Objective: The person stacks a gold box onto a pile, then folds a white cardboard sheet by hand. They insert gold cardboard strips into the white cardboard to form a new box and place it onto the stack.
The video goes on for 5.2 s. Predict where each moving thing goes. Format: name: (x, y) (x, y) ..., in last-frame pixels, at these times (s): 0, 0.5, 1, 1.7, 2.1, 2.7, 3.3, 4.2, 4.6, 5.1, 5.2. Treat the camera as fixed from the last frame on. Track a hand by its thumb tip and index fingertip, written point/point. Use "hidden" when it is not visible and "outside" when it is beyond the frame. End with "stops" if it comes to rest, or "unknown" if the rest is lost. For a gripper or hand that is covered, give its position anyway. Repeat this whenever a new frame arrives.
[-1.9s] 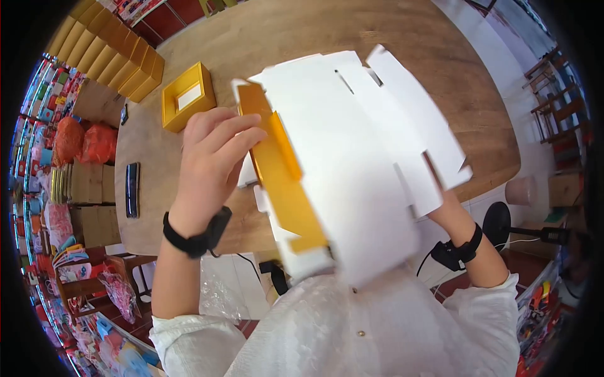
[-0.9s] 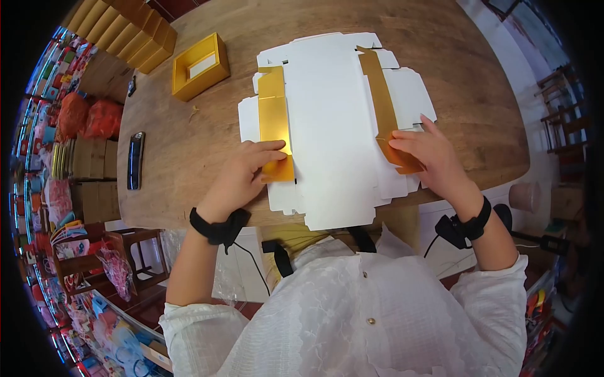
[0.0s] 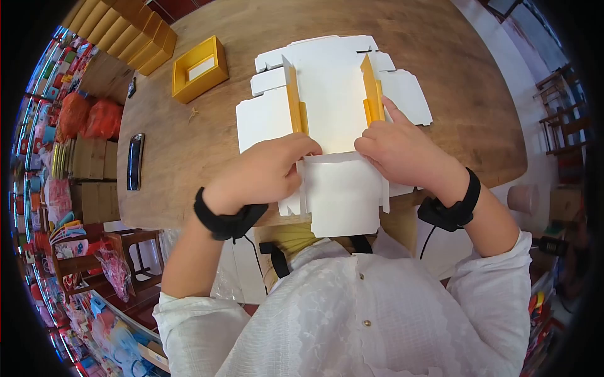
gold and white cardboard box: (334, 127) (341, 129) (341, 133) (340, 127) (339, 125) (335, 125) (357, 117) (346, 130) (351, 135) stops
left hand: (304, 167)/(313, 158) (323, 160)/(315, 159) (323, 170)/(326, 165) (314, 193)/(327, 168) (335, 194)/(337, 159) (341, 190)/(321, 179) (292, 148)/(315, 127) (322, 149)/(317, 146) (331, 167)/(321, 166) (331, 178)/(330, 172) (334, 183)/(332, 174)
right hand: (376, 148)/(374, 155) (384, 161)/(382, 152) (392, 210)/(372, 193) (380, 174)/(382, 157) (378, 164)/(379, 126) (360, 187)/(374, 177) (367, 173)/(359, 155) (388, 158)/(392, 155) (381, 158)/(384, 159) (386, 169)/(392, 159) (383, 170)/(390, 161)

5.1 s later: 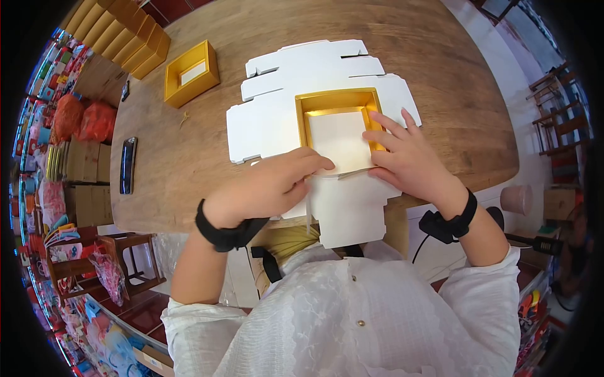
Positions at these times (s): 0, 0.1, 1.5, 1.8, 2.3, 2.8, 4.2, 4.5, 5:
gold and white cardboard box: (339, 139) (338, 139) (335, 147) (333, 146) (333, 147) (309, 110) (181, 62) stops
left hand: (318, 183)/(317, 177) (320, 188)/(320, 179) (314, 187)/(309, 150) (323, 196)/(325, 170) (332, 197)/(313, 187) (281, 170)/(276, 144) (308, 215)/(305, 183) (335, 224)/(333, 186) (322, 205)/(323, 172)
right hand: (374, 173)/(380, 163) (371, 174)/(378, 165) (368, 175)/(370, 131) (366, 178)/(371, 159) (353, 193)/(366, 186) (340, 170)/(348, 151) (329, 162)/(317, 147) (372, 212)/(364, 186) (376, 179)/(371, 169)

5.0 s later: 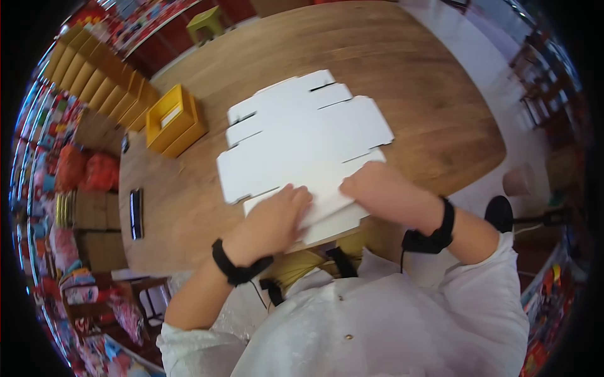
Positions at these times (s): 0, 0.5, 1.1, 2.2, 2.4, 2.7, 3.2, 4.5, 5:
gold and white cardboard box: (306, 151) (306, 146) (306, 146) (307, 147) (308, 147) (306, 138) (331, 172) (298, 144) (300, 141)
left hand: (307, 230)/(305, 201) (289, 181)/(285, 179) (297, 206)/(301, 191) (297, 206)/(302, 183) (300, 201)/(299, 192) (288, 156)/(287, 145) (233, 161)/(245, 158) (285, 187)/(277, 188) (281, 181)/(273, 178)
right hand: (353, 198)/(348, 190) (335, 173)/(348, 164) (345, 193)/(346, 183) (344, 184)/(348, 184) (342, 180)/(343, 177) (324, 140)/(314, 127) (412, 126)/(385, 125) (322, 180)/(327, 170) (317, 170)/(320, 158)

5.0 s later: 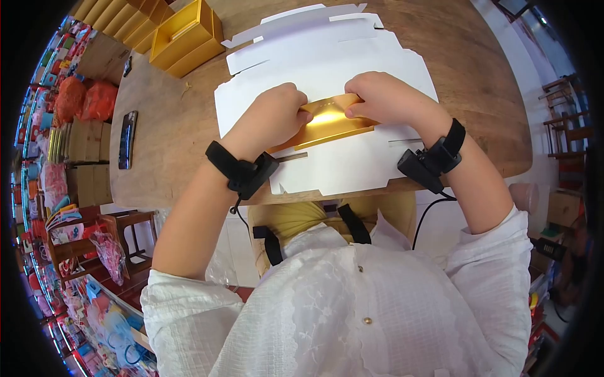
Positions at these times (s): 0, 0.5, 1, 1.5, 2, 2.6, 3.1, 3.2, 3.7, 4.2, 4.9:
gold and white cardboard box: (326, 83) (322, 83) (324, 90) (325, 87) (322, 77) (352, 125) (340, 124) (341, 121) (340, 120) (340, 121) (340, 128)
left hand: (305, 116)/(296, 111) (304, 147)/(307, 134) (299, 163)/(302, 142) (295, 167)/(305, 142) (293, 107)/(297, 93) (251, 131)/(263, 119) (292, 208)/(293, 141) (299, 195)/(301, 140) (317, 159)/(312, 156) (310, 165)/(315, 154) (323, 170)/(317, 167)
right hand: (351, 113)/(356, 100) (360, 137)/(357, 122) (362, 150)/(358, 142) (360, 150)/(359, 143) (342, 101)/(325, 79) (433, 165)/(447, 131) (412, 159)/(402, 126) (413, 155)/(399, 132) (377, 146)/(384, 152) (372, 152)/(376, 156) (387, 195)/(384, 190)

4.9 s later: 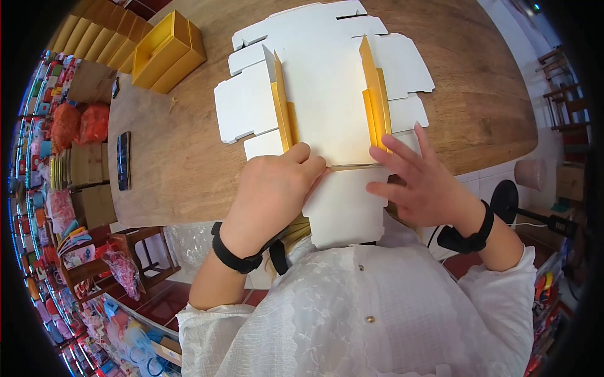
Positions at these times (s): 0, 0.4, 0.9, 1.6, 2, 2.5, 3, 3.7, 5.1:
gold and white cardboard box: (330, 127) (327, 124) (326, 106) (321, 105) (332, 111) (320, 121) (316, 115) (321, 115) (317, 130)
left hand: (316, 174)/(309, 172) (312, 178)/(316, 169) (297, 152)/(283, 114) (327, 173)/(310, 161) (315, 185)/(303, 172) (271, 155)/(287, 129) (278, 146)/(275, 138) (305, 159)/(298, 161) (282, 182)/(294, 158)
right hand: (388, 192)/(384, 188) (378, 174)/(387, 177) (374, 150)/(368, 95) (358, 169)/(368, 159) (373, 158)/(371, 150) (401, 128)/(374, 109) (365, 139)/(370, 135) (388, 137)/(384, 131) (366, 169)/(366, 142)

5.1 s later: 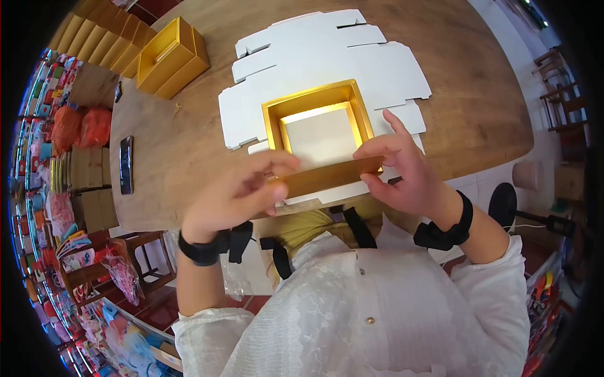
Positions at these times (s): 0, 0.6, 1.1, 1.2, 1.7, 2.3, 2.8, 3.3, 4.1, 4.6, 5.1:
gold and white cardboard box: (320, 137) (319, 129) (318, 130) (318, 130) (199, 47) (149, 42) stops
left hand: (287, 186)/(299, 164) (315, 188)/(310, 166) (321, 183)/(303, 173) (328, 185)/(306, 174) (178, 124)/(168, 111) (136, 71)/(133, 67) (165, 99)/(150, 74) (334, 200)/(334, 155) (306, 124)/(299, 126) (320, 158)/(326, 134) (309, 161)/(316, 137)
right hand: (366, 174)/(367, 148) (363, 163)/(362, 137) (353, 176)/(361, 167) (356, 180)/(362, 171) (270, 101)/(251, 78) (178, 36)/(166, 20) (250, 49)/(225, 36) (396, 182)/(382, 156) (359, 122)/(371, 116) (365, 133)/(373, 119) (379, 142)/(376, 134)

